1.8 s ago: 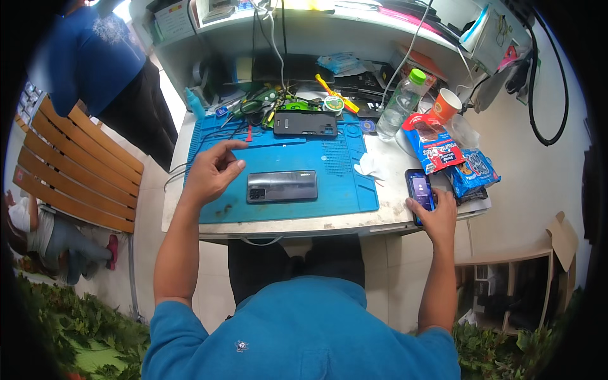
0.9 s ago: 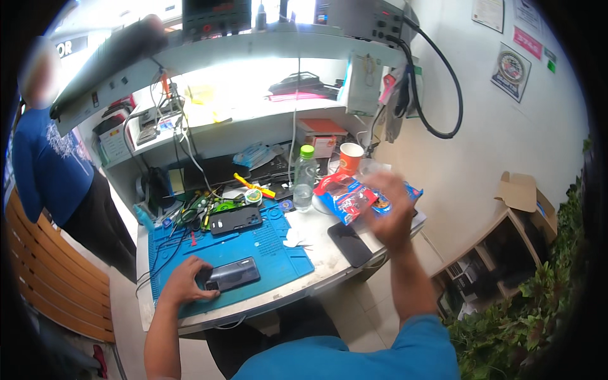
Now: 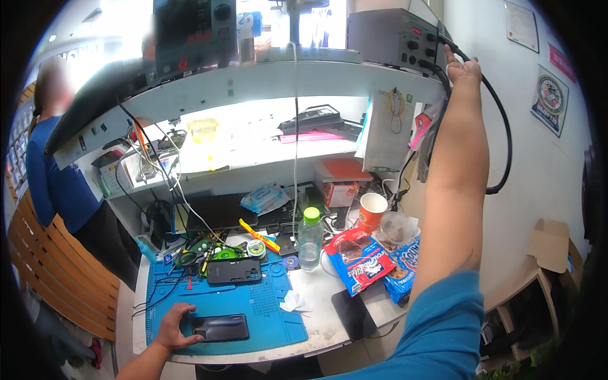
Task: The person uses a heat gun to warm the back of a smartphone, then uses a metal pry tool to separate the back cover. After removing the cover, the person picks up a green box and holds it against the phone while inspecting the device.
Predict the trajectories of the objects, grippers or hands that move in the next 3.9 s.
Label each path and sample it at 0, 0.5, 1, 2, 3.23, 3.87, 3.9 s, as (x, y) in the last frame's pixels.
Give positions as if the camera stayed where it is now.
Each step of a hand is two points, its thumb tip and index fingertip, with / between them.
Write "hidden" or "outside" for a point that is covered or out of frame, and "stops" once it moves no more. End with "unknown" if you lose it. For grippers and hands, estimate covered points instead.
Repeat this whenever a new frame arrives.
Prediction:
silver-gray smartphone: (217, 329) (217, 330) (217, 327) (222, 325) (226, 320) (232, 325) (232, 325)
black heat gun with hose: (449, 45) hidden hidden (175, 277) (173, 279) (179, 286) (179, 285)
left hand: (206, 338)/(194, 308) (206, 342)/(196, 313) (193, 329)/(190, 305) (176, 289)/(173, 280) (171, 293)/(167, 285) (178, 298)/(174, 290) (178, 297)/(175, 289)
right hand: (479, 55)/(463, 54) (482, 52)/(470, 40) unknown

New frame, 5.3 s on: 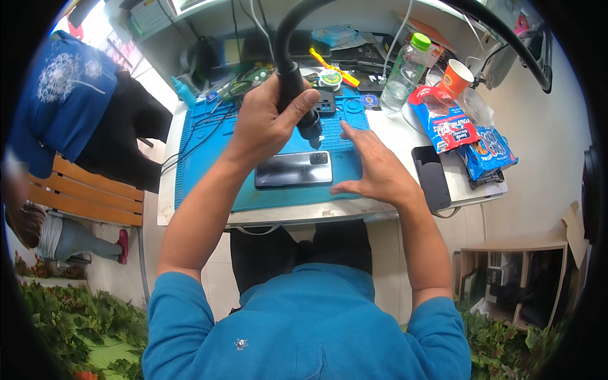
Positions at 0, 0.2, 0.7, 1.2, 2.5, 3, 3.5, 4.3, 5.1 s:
black heat gun with hose: (298, 101) (320, 115) (229, 131) (291, 104) (237, 120) (304, 107) (233, 137) (258, 138) (231, 139)
left hand: (315, 96)/(306, 92) (340, 110)/(328, 105) (245, 121)/(240, 117) (307, 97)/(300, 94) (252, 112)/(245, 111) (319, 103)/(314, 98) (251, 129)/(246, 126) (276, 132)/(270, 126) (244, 125)/(239, 123)
right hand: (335, 194)/(344, 126) (339, 193)/(347, 128) (330, 187)/(333, 149) (329, 194)/(332, 142) (331, 196)/(336, 177) (345, 183)/(345, 168) (334, 191)/(332, 179) (335, 189)/(337, 169) (336, 189)/(337, 164)

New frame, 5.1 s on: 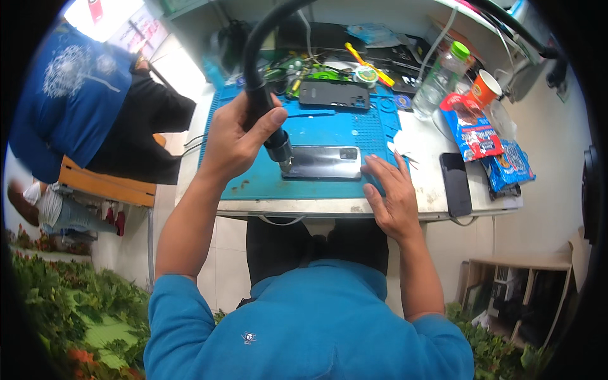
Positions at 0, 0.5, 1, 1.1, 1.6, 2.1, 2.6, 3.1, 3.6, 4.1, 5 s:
black heat gun with hose: (267, 123) (349, 127) (252, 119) (259, 108) (348, 100) (321, 97) (291, 124) (319, 98) (264, 125) (356, 115) (311, 127)
left hand: (283, 111)/(276, 108) (368, 127)/(359, 118) (267, 106)/(262, 103) (271, 94)/(265, 95) (365, 93)/(356, 90) (340, 85)/(329, 84) (306, 109)/(302, 106) (337, 84)/(326, 84) (279, 109)/(272, 109) (375, 109)/(365, 103) (327, 117)/(323, 111)
right hand: (366, 185)/(368, 160) (376, 184)/(371, 170) (340, 197)/(349, 170) (313, 210)/(326, 174) (368, 204)/(369, 193) (351, 176)/(362, 151) (359, 181)/(364, 174) (355, 184)/(360, 167) (360, 184)/(362, 173) (367, 182)/(369, 173) (385, 180)/(385, 166)

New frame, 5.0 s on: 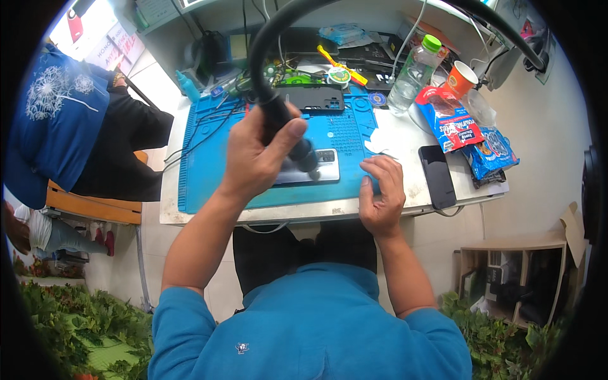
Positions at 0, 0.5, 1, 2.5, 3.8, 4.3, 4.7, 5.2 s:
black heat gun with hose: (287, 133) (267, 100) (313, 123) (292, 102) (326, 109) (241, 122) (309, 100) (267, 135)
left hand: (301, 122)/(298, 116) (277, 79)/(272, 82) (323, 109)/(319, 106) (300, 87)/(295, 84) (342, 97)/(334, 95) (256, 105)/(251, 105) (321, 86)/(315, 86) (282, 121)/(276, 119)
right hand: (366, 179)/(365, 165) (345, 189)/(347, 178) (362, 182)/(362, 164) (352, 182)/(353, 169) (363, 177)/(364, 164) (343, 181)/(344, 176) (359, 179)/(359, 171) (340, 187)/(342, 174)

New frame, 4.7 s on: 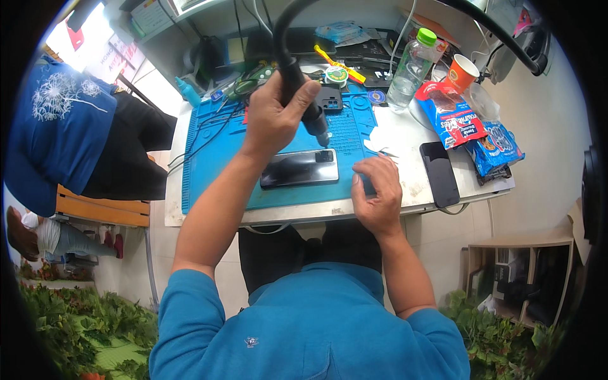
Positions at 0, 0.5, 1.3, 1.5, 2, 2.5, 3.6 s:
black heat gun with hose: (304, 102) (263, 139) (295, 136) (322, 131) (238, 142) (300, 100) (278, 105)
left hand: (314, 87)/(309, 87) (276, 124)/(272, 122) (311, 127)/(303, 122) (340, 124)/(331, 118) (251, 123)/(246, 123) (311, 88)/(306, 85) (285, 85)/(282, 87)
right hand: (358, 178)/(357, 170) (340, 187)/(341, 174) (366, 181)/(358, 172) (361, 183)/(353, 173) (354, 186)/(346, 177) (360, 184)/(354, 177) (351, 178)/(353, 174)

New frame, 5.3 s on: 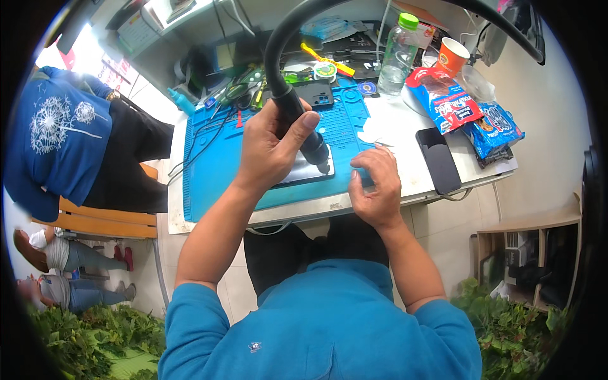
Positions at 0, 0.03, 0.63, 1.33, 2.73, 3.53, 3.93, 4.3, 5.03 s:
black heat gun with hose: (302, 128) (306, 126) (249, 110) (286, 128) (226, 135) (299, 127) (230, 147) (267, 139) (232, 144)
left hand: (314, 117)/(310, 113) (318, 114)/(312, 110) (258, 92)/(253, 94) (298, 118)/(295, 115) (234, 118)/(231, 118) (313, 119)/(307, 112) (238, 133)/(237, 127) (276, 127)/(274, 119) (238, 131)/(239, 125)
right hand: (354, 174)/(356, 167) (354, 175)/(355, 167) (336, 178)/(336, 165) (350, 174)/(356, 171) (342, 177)/(345, 175) (352, 180)/(345, 172) (351, 178)/(344, 171) (357, 176)/(349, 167) (351, 179)/(342, 170)

